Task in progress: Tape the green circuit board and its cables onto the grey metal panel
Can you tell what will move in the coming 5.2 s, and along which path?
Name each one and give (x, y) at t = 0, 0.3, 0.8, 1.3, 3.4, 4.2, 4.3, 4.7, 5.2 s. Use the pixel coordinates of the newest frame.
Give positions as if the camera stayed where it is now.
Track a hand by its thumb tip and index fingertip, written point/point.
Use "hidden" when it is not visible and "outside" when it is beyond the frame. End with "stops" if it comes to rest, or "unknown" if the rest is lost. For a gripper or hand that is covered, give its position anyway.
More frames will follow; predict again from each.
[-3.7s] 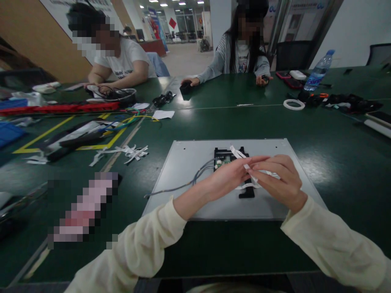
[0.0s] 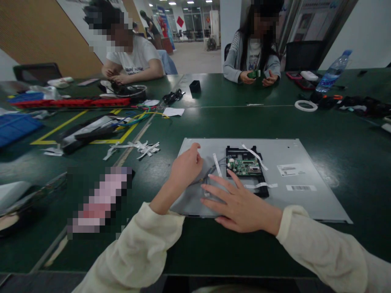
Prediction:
grey metal panel: (249, 176) (247, 172) (245, 171) (245, 171) (244, 172) (249, 173) (252, 175) (282, 174) (328, 163)
green circuit board in black bracket with cables: (244, 166) (244, 166) (244, 166) (244, 166) (244, 166) (244, 166) (244, 166) (268, 156) (317, 147)
left hand: (199, 157)/(200, 149) (197, 158)/(199, 147) (192, 147)/(184, 135) (190, 143)/(182, 137) unknown
right hand: (218, 221)/(203, 204) (219, 214)/(208, 190) (253, 158)/(254, 143) unknown

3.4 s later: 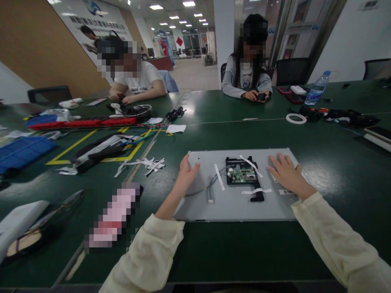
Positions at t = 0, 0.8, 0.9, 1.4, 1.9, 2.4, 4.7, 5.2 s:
grey metal panel: (243, 183) (245, 187) (248, 188) (272, 188) (311, 176) (327, 163) (331, 159) (331, 159)
green circuit board in black bracket with cables: (242, 173) (242, 173) (242, 173) (262, 170) (305, 159) (333, 157) hidden hidden
right hand: (270, 167)/(271, 158) (245, 227)/(229, 203) (247, 227)/(233, 200) (259, 213)/(252, 185) (283, 176)/(289, 161) (306, 164)/(316, 155) unknown

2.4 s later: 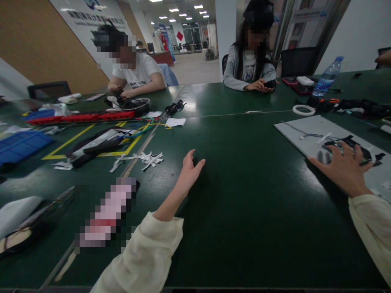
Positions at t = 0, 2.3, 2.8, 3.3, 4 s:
green circuit board in black bracket with cables: (348, 149) hidden hidden (323, 133) (259, 181)
left hand: (204, 160)/(196, 150) (207, 163)/(199, 152) (207, 163)/(200, 152) (207, 163)/(200, 151) (211, 164)/(211, 156)

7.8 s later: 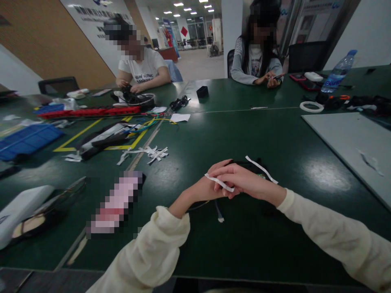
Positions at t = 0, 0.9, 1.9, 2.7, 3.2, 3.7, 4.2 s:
green circuit board in black bracket with cables: (258, 173) (259, 176) (254, 182) (253, 183) (254, 183) (253, 172) (256, 171)
white tape strip: (219, 182) (218, 178) (222, 178) (221, 179) (218, 182) (210, 180) (209, 176)
white tape strip: (370, 162) (370, 162) (370, 162) (336, 146) (294, 127) (211, 162) (210, 184)
left hand: (233, 194)/(235, 165) (236, 195)/(239, 173) (238, 194)/(239, 164) (239, 195)/(238, 164) (238, 195)/(238, 165) (235, 193)/(241, 175) (237, 194)/(239, 170)
right hand: (216, 181)/(206, 179) (215, 175)/(214, 161) (390, 154)/outside unknown

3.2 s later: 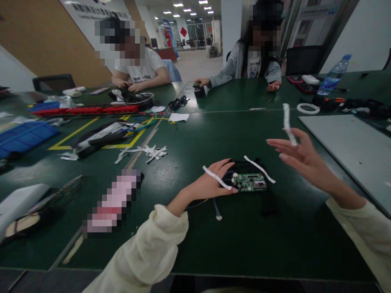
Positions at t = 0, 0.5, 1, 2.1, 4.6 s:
green circuit board in black bracket with cables: (251, 181) (251, 171) (254, 170) (251, 179) (253, 178)
white tape strip: (217, 178) (212, 176) (211, 173) (212, 170) (217, 176)
white tape strip: (288, 125) (209, 160) (209, 182) (202, 184) (210, 191)
left hand: (236, 193)/(236, 164) (233, 191)/(239, 173) (234, 192)/(237, 169) (232, 172)/(230, 155) (241, 193)/(238, 153)
right hand: (284, 157)/(285, 132) (222, 186)/(208, 170) (219, 181)/(216, 182) (209, 192)/(206, 196) (325, 152)/(329, 150)

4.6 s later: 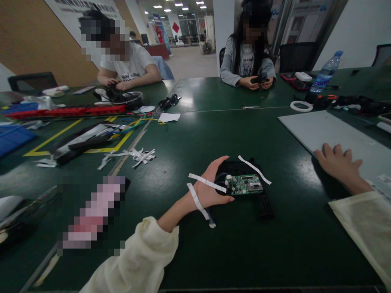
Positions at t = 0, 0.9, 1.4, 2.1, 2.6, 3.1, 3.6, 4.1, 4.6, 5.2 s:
grey metal panel: (345, 151) (299, 165) (277, 173) (255, 183) (253, 189) stops
green circuit board in black bracket with cables: (245, 184) (238, 168) (233, 165) (233, 167) (238, 171) (244, 176) stops
white tape strip: (207, 182) (196, 173) (190, 170) (193, 171) (201, 173) (210, 177) (210, 176) (210, 176) (205, 173) (208, 177)
white tape strip: (198, 201) (189, 196) (186, 194) (186, 193) (194, 196) (201, 197) (200, 196) (199, 196) (194, 193) (197, 198)
left hand: (233, 200)/(229, 157) (227, 186)/(217, 146) (222, 184)/(210, 142) (222, 185)/(212, 145) (228, 188)/(219, 149) (234, 194)/(228, 154) (232, 196)/(228, 152) (231, 194)/(227, 153) (229, 184)/(227, 153) (232, 188)/(227, 152)
right hand: (318, 153)/(322, 149) (274, 175)/(273, 158) (262, 203)/(255, 173) (261, 238)/(241, 201) (258, 244)/(238, 228) (256, 247)/(242, 242) (255, 246)/(241, 241) (256, 227)/(239, 214) (252, 223)/(237, 207) (252, 223)/(237, 206)

